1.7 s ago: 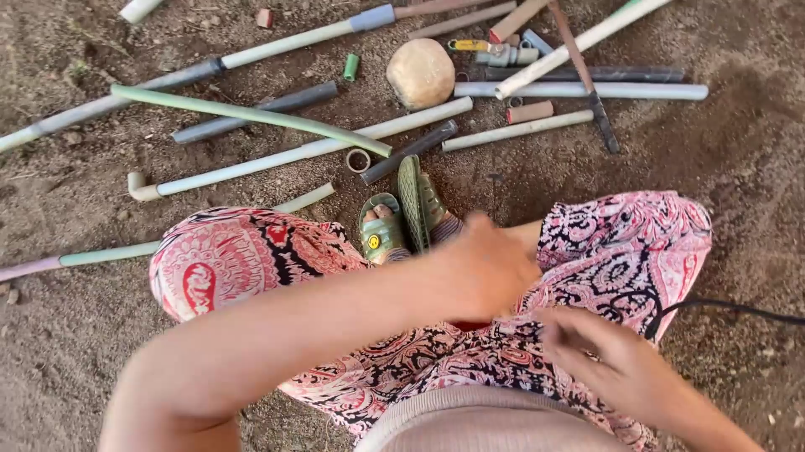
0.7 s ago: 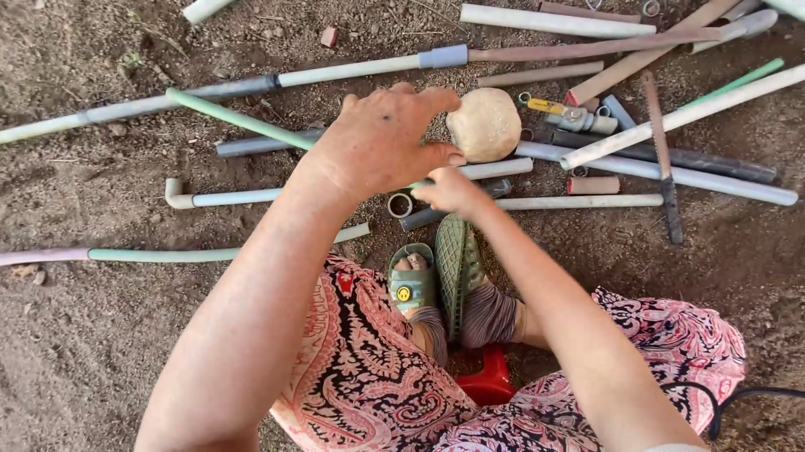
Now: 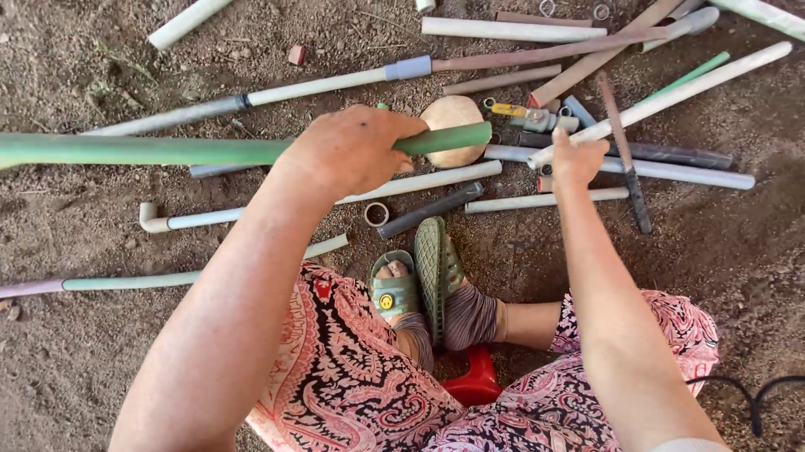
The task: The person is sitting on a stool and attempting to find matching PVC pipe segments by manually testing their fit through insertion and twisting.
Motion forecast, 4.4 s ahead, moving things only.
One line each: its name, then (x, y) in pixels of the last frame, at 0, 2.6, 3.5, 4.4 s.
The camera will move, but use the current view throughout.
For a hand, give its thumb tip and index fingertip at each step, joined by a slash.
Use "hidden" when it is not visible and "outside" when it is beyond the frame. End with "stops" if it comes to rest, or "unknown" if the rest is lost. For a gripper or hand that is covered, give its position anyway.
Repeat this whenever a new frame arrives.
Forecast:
green pipe segment: (226, 151) (272, 168) (333, 166) (269, 138)
wide dirty white PVC pipe: (660, 102) hidden outside (773, 119)
left hand: (410, 165)/(421, 142) (466, 149)/(467, 138) (516, 164)/(513, 139) (515, 157)/(517, 121)
right hand: (562, 131)/(584, 140) (713, 80)/(707, 52) (637, 120)/(631, 112) (596, 126)/(592, 127)

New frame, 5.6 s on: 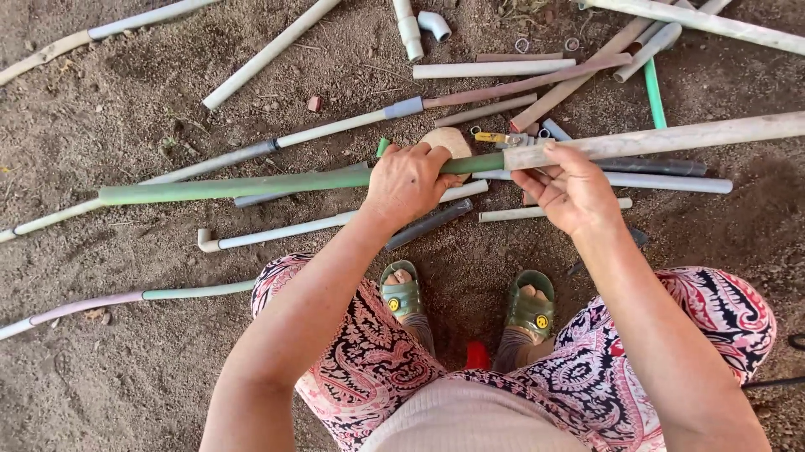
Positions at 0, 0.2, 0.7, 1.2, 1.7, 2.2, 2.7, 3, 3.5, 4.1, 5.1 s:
green pipe segment: (308, 182) (304, 208) (333, 220) (324, 203) (367, 195) stops
wide dirty white PVC pipe: (673, 138) (672, 132) (688, 111) (726, 107) (772, 108) (803, 53) outside outside outside outside hidden
long jointed pipe with brown end: (277, 143) (277, 143) (277, 143) (277, 143) (277, 143) (278, 141) (251, 164) (208, 186) (224, 212) (230, 208) (225, 214)
left hand: (458, 184)/(443, 164) (442, 203)/(429, 183) (460, 203)/(439, 190) (435, 206)/(414, 195) (404, 172)/(394, 164) (419, 118)/(419, 100) (423, 131)/(420, 122) (408, 149)/(408, 136) (409, 191)/(413, 175) (414, 188)/(418, 172) (423, 192)/(429, 164)
right hand: (548, 147)/(540, 146) (536, 154)/(529, 156) (547, 146)/(544, 143) (662, 112)/(667, 107) (784, 94)/(746, 99) (743, 85)/(742, 92) (795, 93)/(762, 95) outside outside outside unknown

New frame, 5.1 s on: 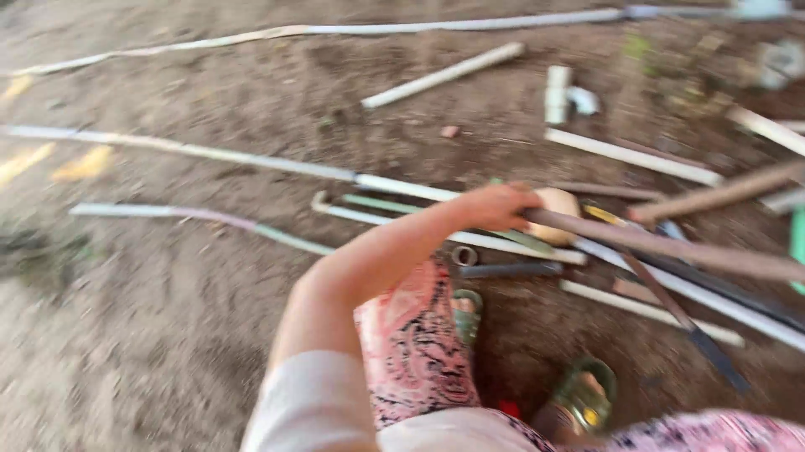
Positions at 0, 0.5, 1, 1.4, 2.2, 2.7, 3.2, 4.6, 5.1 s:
long jointed pipe with brown end: (358, 180) (348, 181) (337, 189) (356, 195) (413, 192) (415, 191) (405, 187) stops
left hand: (526, 228)/(542, 206) (503, 225)/(515, 208) (475, 228)/(483, 217) (467, 235)/(472, 222) (697, 259)/(681, 268) (686, 239)/(687, 269) (672, 235)/(668, 247) (675, 233)/(668, 240) (682, 223)/(667, 244)

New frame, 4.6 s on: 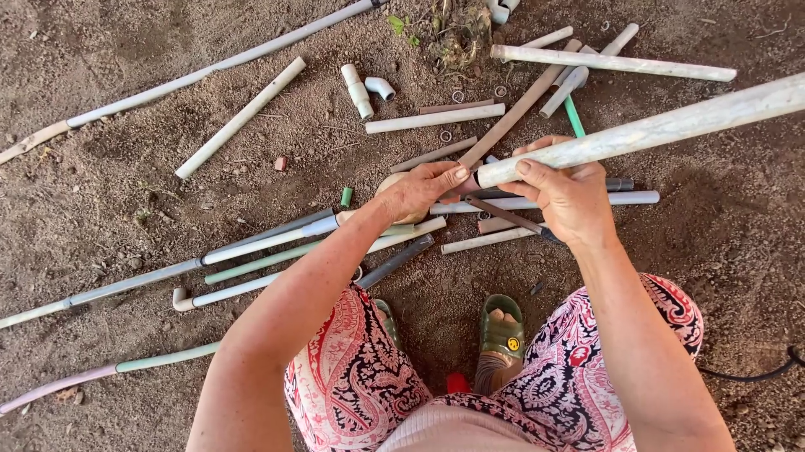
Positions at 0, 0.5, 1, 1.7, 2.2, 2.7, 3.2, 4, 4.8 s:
wide dirty white PVC pipe: (654, 131) (644, 133) (652, 121) (652, 82) (637, 76) (635, 91) (630, 95) (627, 100) (736, 162)
long jointed pipe with brown end: (205, 260) (207, 261) (205, 258) (204, 265) (212, 266) (208, 266) (208, 266) (209, 264) (364, 124)
left hand: (473, 168)/(476, 174) (472, 159)/(476, 178) (471, 155)/(474, 176) (443, 139)/(457, 151) (443, 149)/(450, 171) (442, 147)/(453, 148) (457, 173)/(440, 154) (453, 171)/(443, 159) (430, 166)/(417, 147)
right hand: (518, 168)/(531, 150) (526, 154)/(537, 145) (516, 152)/(528, 141) (515, 113)/(524, 117) (515, 115)/(522, 113) (502, 133)/(508, 120) (499, 138)/(507, 122) (499, 146)/(504, 128) (703, 164)/(716, 174)

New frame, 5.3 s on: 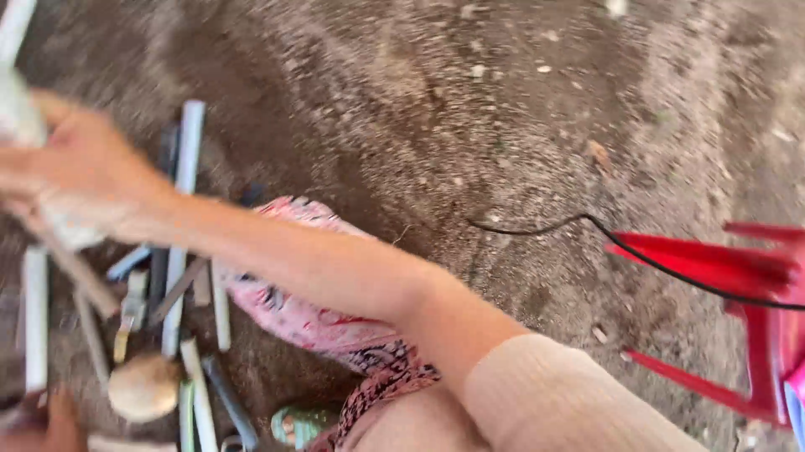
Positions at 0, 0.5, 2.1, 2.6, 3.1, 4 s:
wide dirty white PVC pipe: (19, 113) hidden hidden (130, 278) stops
long jointed pipe with brown end: (25, 414) outside outside outside outside outside
pale blue pipe with elbow: (201, 402) (201, 402) (201, 402) (201, 402) (201, 402) (233, 426)
left hand: (75, 388)/(70, 410) (98, 391)/(58, 398) (56, 442)/(31, 425) unknown

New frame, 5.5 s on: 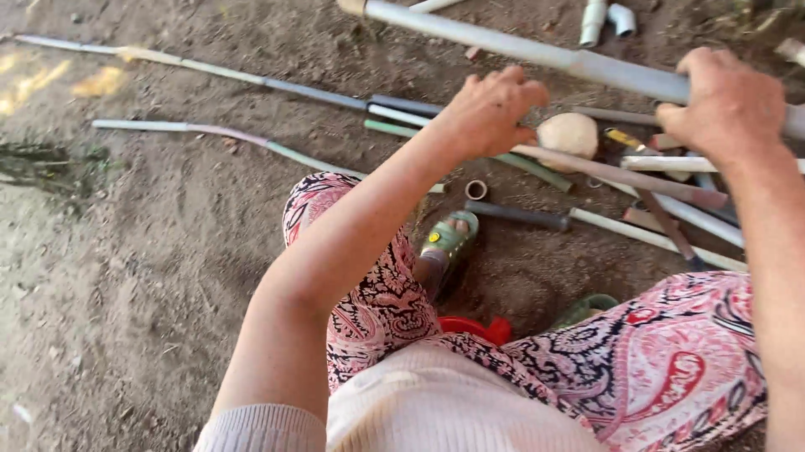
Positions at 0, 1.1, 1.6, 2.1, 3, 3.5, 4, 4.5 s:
wide dirty white PVC pipe: (698, 164) (698, 164) (698, 164) (698, 164) (698, 164) (803, 160) (799, 144) outside
pale blue pipe with elbow: (585, 63) (478, 149) stops
bent green, pink and blue jointed pipe: (268, 144) (268, 144) (265, 141) (264, 150) (300, 127) (308, 117) (279, 138) (268, 103)
left hand: (533, 138)/(543, 99) (489, 133)/(499, 115) (491, 149)/(491, 127) (485, 130)/(490, 104) (476, 119)/(479, 103) (473, 87)/(473, 66) (460, 57)/(455, 85) (493, 63)/(479, 93)
right hand: (664, 111)/(685, 76) (445, 195)/(447, 184) (417, 195)/(416, 193) (429, 196)/(425, 176) (609, 101)/(629, 73) (671, 154)/(684, 184) (653, 149)/(663, 158) (782, 18)/(796, 3)

